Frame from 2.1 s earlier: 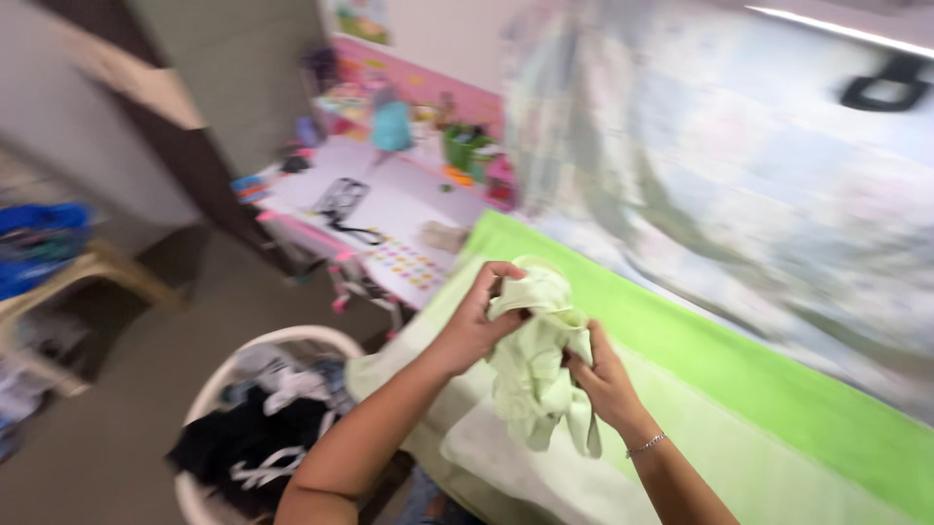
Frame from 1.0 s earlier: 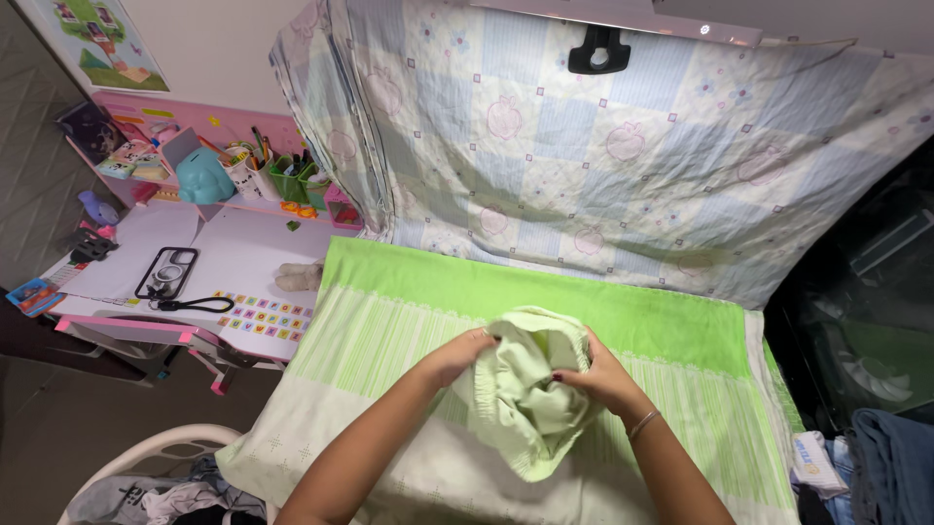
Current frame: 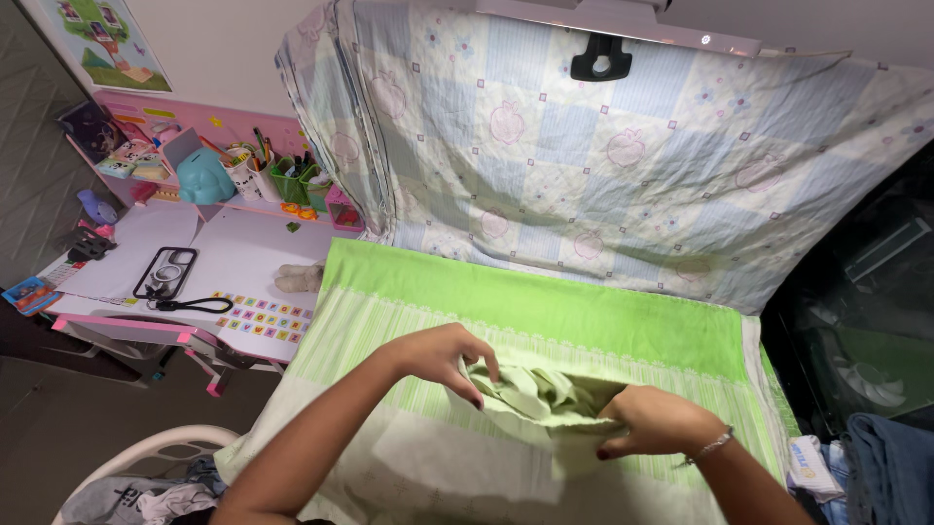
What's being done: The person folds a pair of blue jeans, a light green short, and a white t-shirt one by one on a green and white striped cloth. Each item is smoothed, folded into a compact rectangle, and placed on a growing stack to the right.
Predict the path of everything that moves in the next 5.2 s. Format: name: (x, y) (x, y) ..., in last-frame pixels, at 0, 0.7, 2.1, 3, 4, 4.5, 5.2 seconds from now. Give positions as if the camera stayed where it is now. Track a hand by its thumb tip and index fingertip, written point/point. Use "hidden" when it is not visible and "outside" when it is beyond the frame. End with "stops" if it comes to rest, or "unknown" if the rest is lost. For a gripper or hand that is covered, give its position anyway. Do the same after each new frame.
light green shorts: (546, 401) (546, 413) (541, 435) (523, 405) (503, 413) (496, 368) (501, 354)
left hand: (473, 384)/(478, 380) (463, 327)/(459, 339) (424, 344)/(442, 334) (468, 355)/(469, 344) (434, 388)/(449, 364) (453, 422)/(459, 401) (455, 382)/(467, 376)
right hand: (612, 452)/(619, 438) (615, 327)/(615, 336) (602, 361)/(593, 338) (542, 390)/(544, 382) (589, 381)/(583, 372) (550, 422)/(554, 417) (566, 437)/(571, 365)

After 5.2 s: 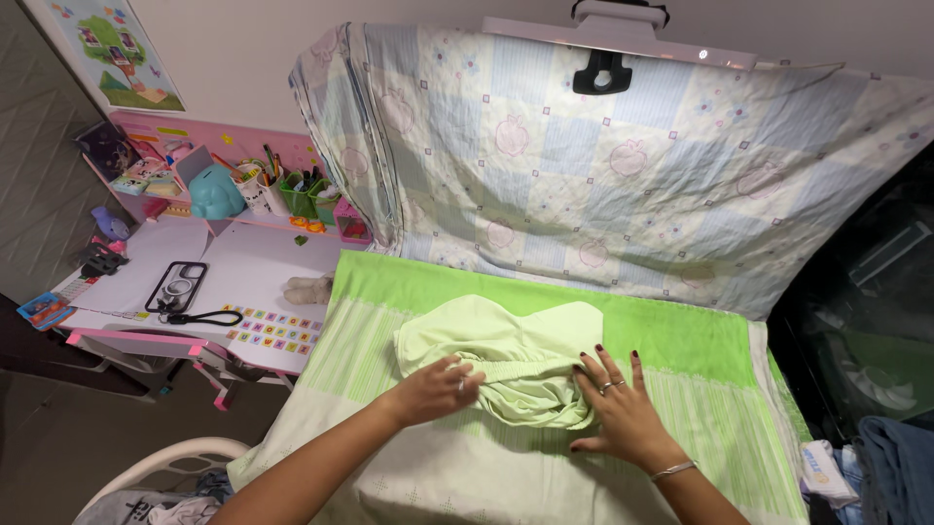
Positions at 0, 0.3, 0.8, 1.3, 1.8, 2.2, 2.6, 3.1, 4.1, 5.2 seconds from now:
light green shorts: (508, 362) (507, 357) (490, 417) (506, 457) (482, 458) (511, 441) (514, 434) (523, 406) (499, 386) (532, 395)
left hand: (463, 390)/(474, 383) (469, 408)/(472, 398) (455, 381)/(473, 352) (455, 454)/(443, 441) (427, 382)/(424, 365) (449, 380)/(461, 370) (384, 381)/(386, 358) (464, 313)/(460, 304) (507, 322)/(506, 270) (455, 403)/(437, 409)
right hand: (574, 444)/(578, 372) (559, 407)/(546, 394) (592, 448)/(584, 415) (571, 448)/(566, 406) (615, 497)/(632, 479) (605, 418)/(613, 394) (704, 407)/(687, 406) (602, 340)/(603, 336) (519, 327)/(522, 273) (547, 382)/(549, 354)

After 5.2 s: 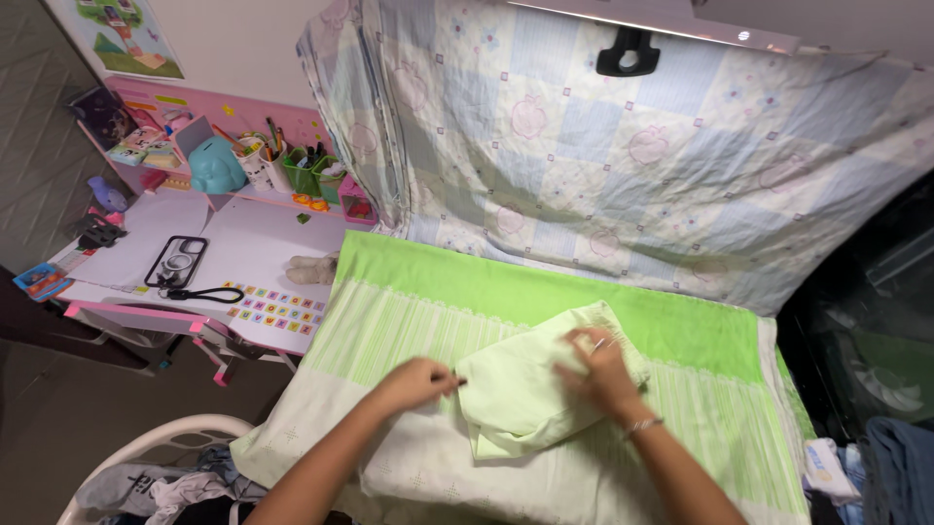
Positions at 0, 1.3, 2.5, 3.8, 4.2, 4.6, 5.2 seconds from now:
light green shorts: (543, 382) (551, 376) (554, 375) (556, 378) (555, 380) (564, 386) (591, 412)
left hand: (464, 386)/(445, 391) (511, 390)/(509, 372) (525, 436)/(525, 414) (485, 385)/(484, 356) (468, 450)/(504, 403) (490, 399)/(504, 386) (563, 380)/(566, 368)
right hand: (559, 370)/(562, 342) (575, 418)/(559, 356) (564, 436)/(570, 380) (521, 433)/(512, 381) (519, 479)/(519, 409) (563, 461)/(551, 440) (648, 426)/(648, 409)

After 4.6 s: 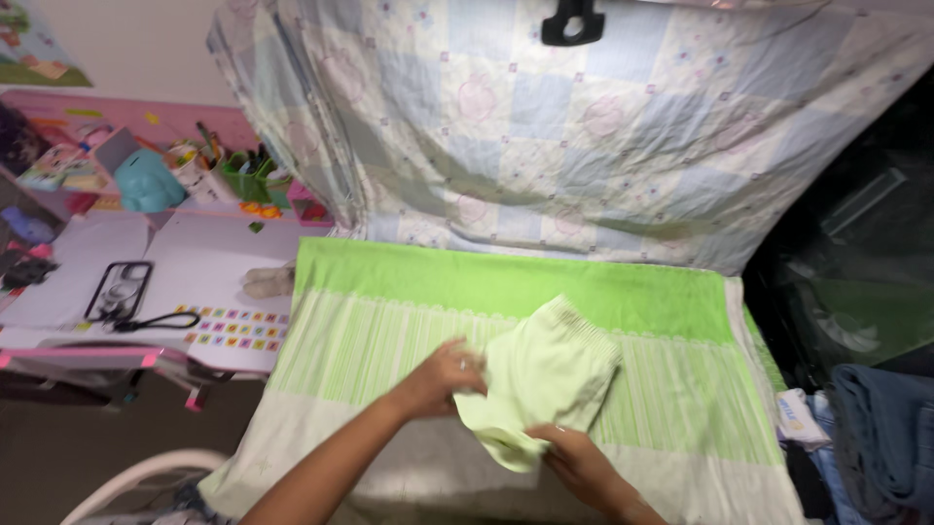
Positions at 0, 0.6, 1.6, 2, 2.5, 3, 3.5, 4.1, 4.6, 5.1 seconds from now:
light green shorts: (540, 382) (569, 405) (561, 397) (559, 379) (632, 454) (712, 465) outside outside hidden hidden
left hand: (466, 407)/(479, 392) (538, 377)/(540, 364) (538, 389)/(552, 348) (558, 438)/(588, 392) (619, 417)/(633, 418) (673, 445)/(660, 406) outside (932, 496)/outside (539, 426)/(541, 371) (248, 453)/(224, 428)
right hand: (547, 458)/(533, 439) (626, 410)/(625, 392) (594, 427)/(617, 380) (603, 440)/(581, 409) (770, 496)/(706, 426) (748, 504)/(749, 488) outside outside (744, 345)/(796, 295) (348, 398)/(321, 351)

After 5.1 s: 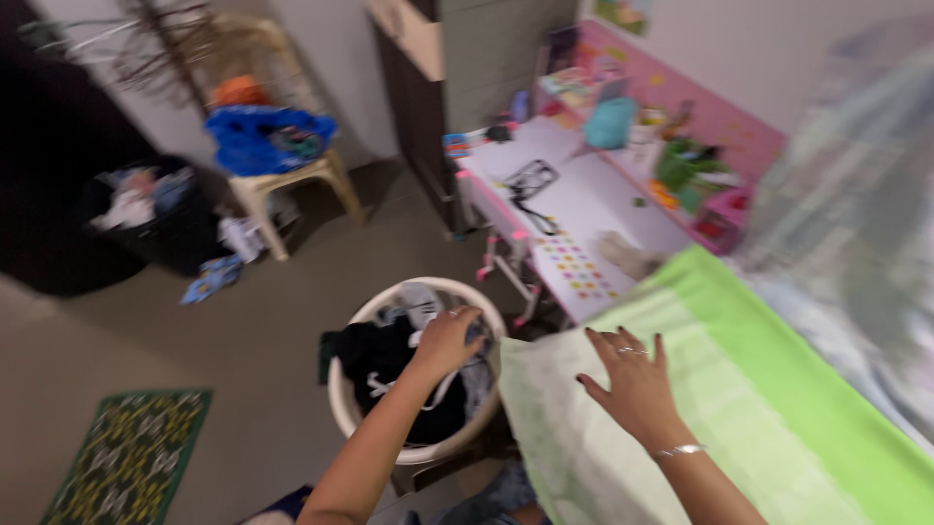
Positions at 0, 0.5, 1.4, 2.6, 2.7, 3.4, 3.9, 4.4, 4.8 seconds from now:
white t-shirt with pink print: (426, 332) (408, 321) (609, 378) (702, 469) (720, 497) (734, 494) outside outside outside
left hand: (479, 343)/(479, 312) (413, 332)/(410, 314) (543, 302)/(541, 290) outside outside (705, 433)/(703, 418) (656, 494)/(670, 457) (807, 326)/(832, 321) (853, 305)/(848, 308)
right hand: (581, 379)/(590, 326) (492, 346)/(486, 312) (664, 383)/(650, 369) outside outside outside outside outside outside

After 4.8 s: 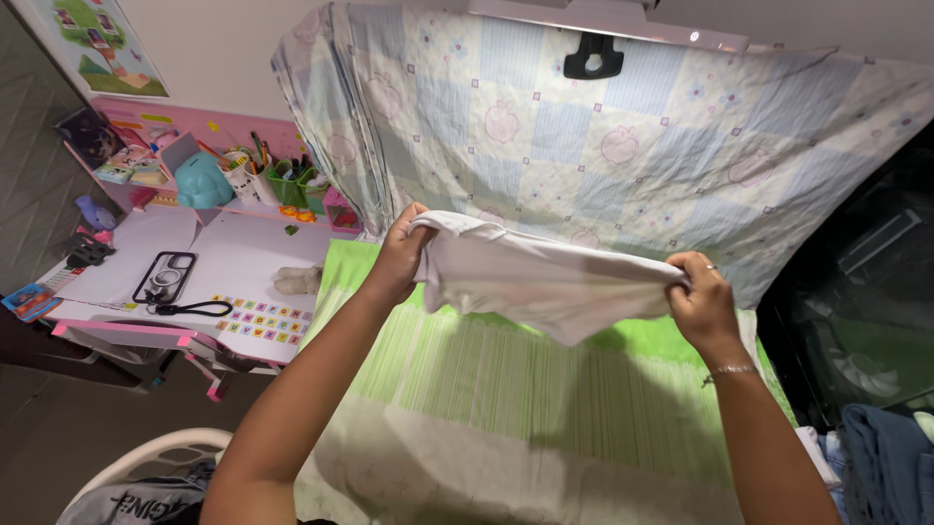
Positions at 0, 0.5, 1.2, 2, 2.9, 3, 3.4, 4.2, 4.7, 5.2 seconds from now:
white t-shirt with pink print: (547, 280) (553, 360) (559, 294) (523, 399) (548, 418) (547, 417) (563, 414) (544, 405) (551, 429) (549, 434)
left hand: (436, 221)/(436, 225) (420, 341)/(434, 320) (442, 312)/(439, 307) (591, 394)/(601, 383) (625, 332)/(630, 321) (642, 320)/(649, 304) (621, 308)/(631, 295) (467, 281)/(467, 269) (444, 379)/(465, 377) (465, 339)/(459, 323)
right hand: (677, 282)/(671, 266) (705, 307)/(686, 303) (684, 365)/(657, 345) (637, 446)/(644, 443) outside outside (694, 501)/(716, 471) (618, 340)/(625, 327) (653, 424)/(640, 402) (648, 389)/(664, 370)

